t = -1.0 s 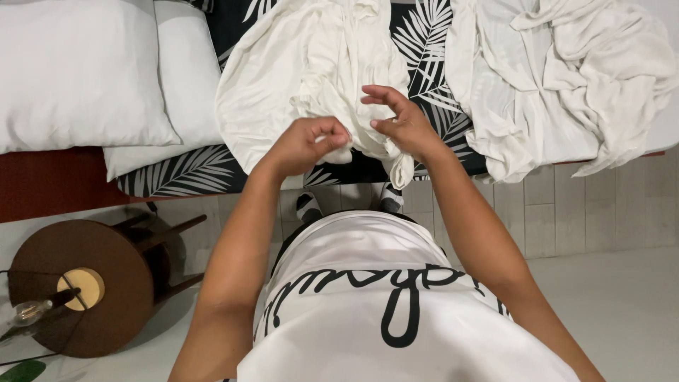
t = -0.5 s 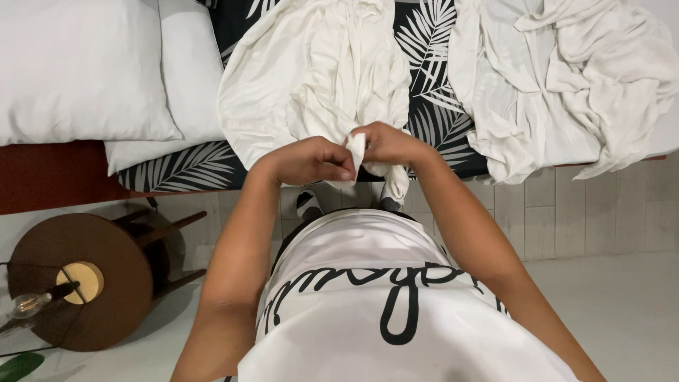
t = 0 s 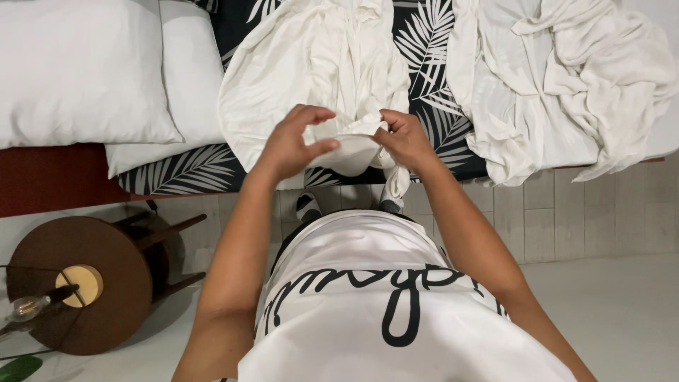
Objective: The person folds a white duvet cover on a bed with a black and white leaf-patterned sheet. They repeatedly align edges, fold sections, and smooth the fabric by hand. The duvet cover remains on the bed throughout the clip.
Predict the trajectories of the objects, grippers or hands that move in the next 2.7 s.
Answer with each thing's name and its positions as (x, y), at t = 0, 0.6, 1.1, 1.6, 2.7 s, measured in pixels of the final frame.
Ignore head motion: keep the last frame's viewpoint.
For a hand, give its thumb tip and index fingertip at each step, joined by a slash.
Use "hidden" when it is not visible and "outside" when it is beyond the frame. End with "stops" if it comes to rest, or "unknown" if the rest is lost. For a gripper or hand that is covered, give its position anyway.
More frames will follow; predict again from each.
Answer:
left hand: (338, 145)/(332, 118) (355, 128)/(352, 119) (361, 136)/(361, 115) (387, 156)/(380, 126) (369, 106)/(382, 93)
right hand: (370, 131)/(365, 126) (375, 121)/(369, 136) (366, 127)/(367, 139) (401, 87)/(384, 91) (444, 88)/(424, 47)

